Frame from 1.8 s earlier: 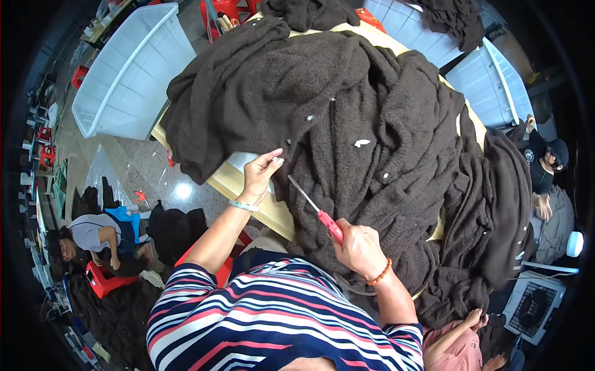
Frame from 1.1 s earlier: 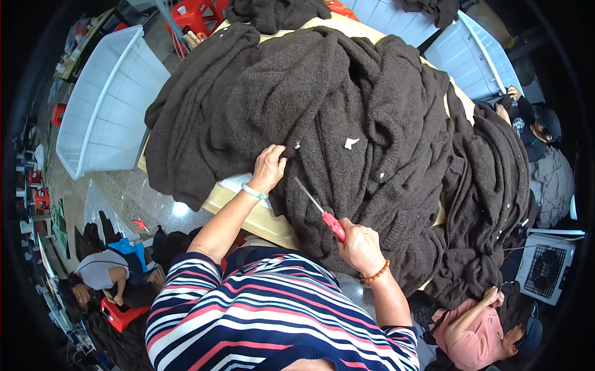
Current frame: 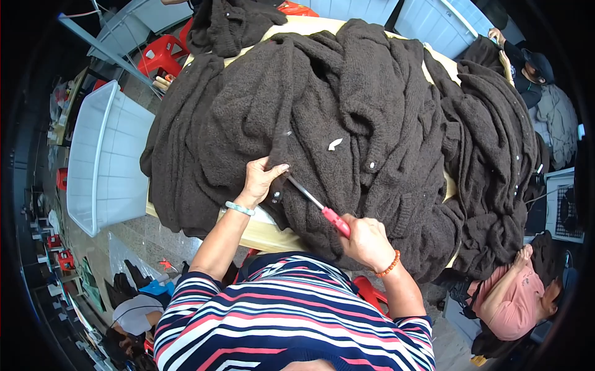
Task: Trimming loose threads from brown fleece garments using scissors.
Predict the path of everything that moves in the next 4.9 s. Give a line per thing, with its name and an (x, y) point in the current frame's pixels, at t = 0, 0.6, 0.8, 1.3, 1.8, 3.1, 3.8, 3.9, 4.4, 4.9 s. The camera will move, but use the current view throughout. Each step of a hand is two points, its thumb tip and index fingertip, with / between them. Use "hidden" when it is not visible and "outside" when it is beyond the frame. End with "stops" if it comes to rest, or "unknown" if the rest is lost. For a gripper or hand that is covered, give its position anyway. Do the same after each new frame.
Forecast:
red-handled tool with long metal tip: (329, 214) (335, 211) (334, 196) (337, 182) (336, 190) (371, 214) (359, 221) (370, 210) (367, 205) (388, 218)
brown fleece cardigan: (249, 125) (248, 122) (249, 120) (255, 116) (256, 116) (264, 129) (280, 128) (277, 128) (276, 129) (266, 121)
left hand: (286, 167)/(286, 161) (284, 146)/(266, 129) (289, 133)/(279, 121) (282, 141)/(286, 138) (285, 147)/(283, 151) (298, 147)/(310, 141) (325, 162)/(330, 156) (325, 165)/(328, 162) (324, 175)/(324, 174) (269, 160)/(268, 153)
right hand: (344, 230)/(347, 224) (349, 228)/(349, 218) (347, 215)/(348, 205) (348, 202)/(353, 198) (346, 209)/(350, 206) (375, 231)/(378, 226) (369, 236)/(374, 232) (376, 229)/(380, 226) (376, 225)/(379, 220) (391, 230)/(393, 221)

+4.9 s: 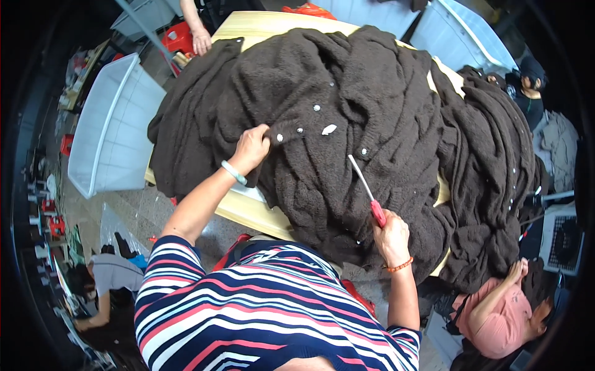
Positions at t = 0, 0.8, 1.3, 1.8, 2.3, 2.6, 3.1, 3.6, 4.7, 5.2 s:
red-handled tool with long metal tip: (375, 206) (440, 114) (539, 140) (420, 134) (437, 173) (446, 195) (435, 218) (447, 160) (378, 185) (401, 204)
brown fleece cardigan: (270, 102) (568, 116) (499, 64) (364, 154) (364, 167) (363, 170) (351, 178) (323, 155) (338, 160) (352, 160)
right hand: (376, 219)/(379, 210) (399, 138)/(425, 123) (507, 154)/(518, 145) (424, 185)/(427, 171) (421, 197)/(430, 186) (427, 221)/(435, 207) (427, 234)/(427, 225) (432, 189)/(438, 178) (389, 202)/(392, 193) (411, 217)/(411, 209)

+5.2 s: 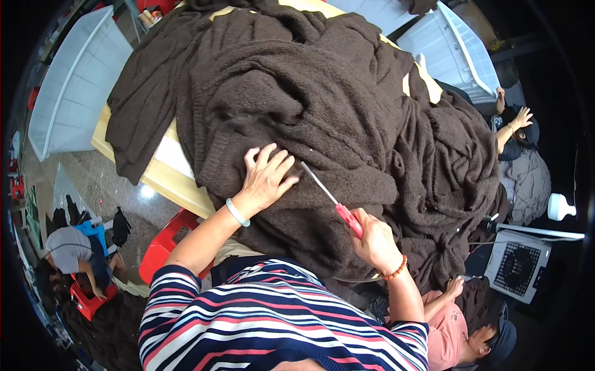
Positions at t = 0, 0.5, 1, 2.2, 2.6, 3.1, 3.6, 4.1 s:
red-handled tool with long metal tip: (342, 211) (347, 217) (332, 215) (313, 210) (332, 222) (302, 239) (306, 242) (294, 245)
brown fleece cardigan: (297, 153) (301, 157) (302, 161) (304, 149) (300, 160) (298, 171) (300, 173) (293, 161)
left hand: (294, 179)/(294, 156) (298, 159)/(302, 153) (298, 166)/(292, 162) (260, 158)/(261, 144) (269, 171)/(268, 166) (264, 178)/(264, 182) (245, 187)/(240, 177) (238, 191)/(239, 183)
right hand: (351, 228)/(353, 219) (355, 238)/(358, 229) (344, 235)/(349, 228) (329, 232)/(330, 224) (342, 241)/(345, 234) (319, 255)/(325, 248) (321, 258)/(323, 252) (308, 261)/(314, 255)

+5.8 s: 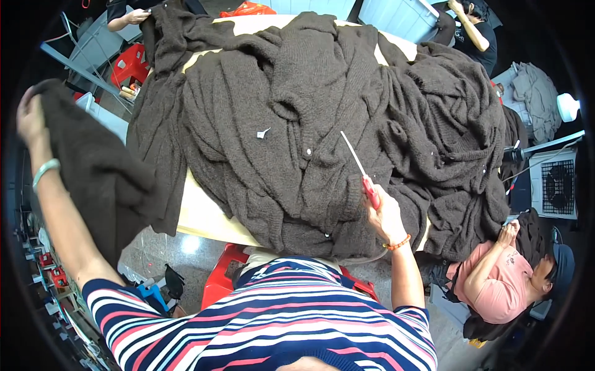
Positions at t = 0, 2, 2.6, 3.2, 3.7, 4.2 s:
red-handled tool with long metal tip: (367, 183) (360, 140) (335, 170) (336, 177) (317, 149) (281, 127)
brown fleece cardigan: (279, 125) (280, 102) (273, 108) (272, 108) (270, 103) (256, 110)
left hand: (65, 78)/(58, 73) (187, 72)/(178, 61) (288, 143)/(286, 127) (263, 118)/(253, 108) (240, 106)/(243, 103) (238, 111)/(238, 110)
right hand: (369, 200)/(370, 192) (367, 158)/(368, 150) (344, 184)/(349, 177) (345, 193)/(346, 185) (326, 165)/(329, 159) (298, 144)/(300, 136)

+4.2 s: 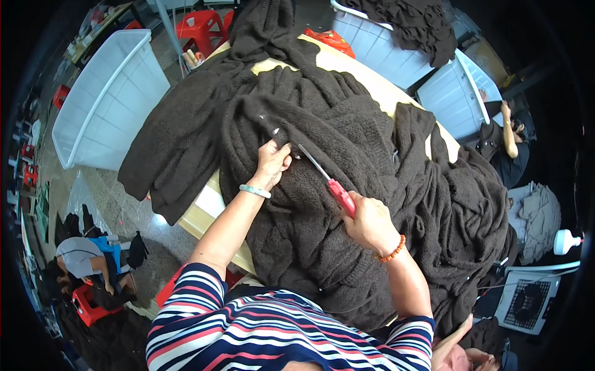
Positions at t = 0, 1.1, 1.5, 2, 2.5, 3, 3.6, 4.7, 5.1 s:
red-handled tool with long metal tip: (335, 187) (338, 194) (352, 222) (370, 141) (322, 175) (378, 163) (400, 178) (346, 193) (361, 206)
brown fleece cardigan: (307, 148) (313, 152) (310, 160) (304, 148) (344, 162) (379, 195) (325, 186) (315, 184) (320, 185)
left hand: (291, 142)/(290, 140) (286, 135)/(294, 139) (315, 138)/(316, 142) (261, 199)/(262, 189) (292, 228)/(303, 227) outside (273, 106)/(267, 102) (348, 219)/(357, 194) (348, 220)/(358, 191)
right hand: (344, 212)/(347, 204) (344, 216)/(349, 210) (353, 242)/(357, 235) (367, 163)/(368, 155) (315, 199)/(322, 176) (350, 182)/(372, 159) (382, 203)/(388, 196) (355, 214)/(363, 208) (367, 225)/(375, 221)

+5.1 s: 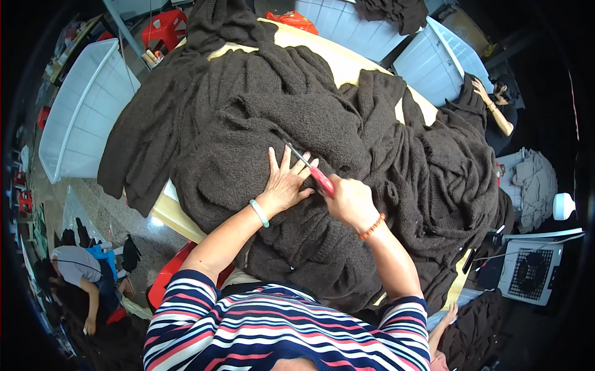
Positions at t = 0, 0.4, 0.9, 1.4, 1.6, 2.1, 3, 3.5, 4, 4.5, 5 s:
red-handled tool with long metal tip: (316, 173) (346, 198) (336, 193) (323, 199) (316, 195) (313, 186) (293, 199) (279, 191) (281, 195) (279, 197) (234, 204)
brown fleece cardigan: (274, 158) (276, 159) (281, 158) (279, 158) (278, 155) (285, 159) (269, 164) (271, 164) (268, 164) (260, 163) (260, 165)
left hand: (309, 191)/(315, 159) (291, 163)/(294, 143) (286, 138)/(289, 130) (281, 138)/(278, 140) (282, 133)/(281, 135) (280, 127)/(280, 129) (239, 145)/(238, 145) (240, 141)/(239, 143) (230, 141)/(235, 131) (211, 139)/(210, 135) (210, 140)/(214, 135)
right hand: (326, 193)/(334, 188) (346, 216)/(351, 207) (338, 209)/(344, 203) (328, 216)/(336, 210) (324, 211)/(331, 206) (314, 205)/(323, 202) (303, 216)/(308, 210) (291, 211)/(296, 204) (292, 216)/(296, 207) (290, 215)/(294, 208) (251, 219)/(256, 212)

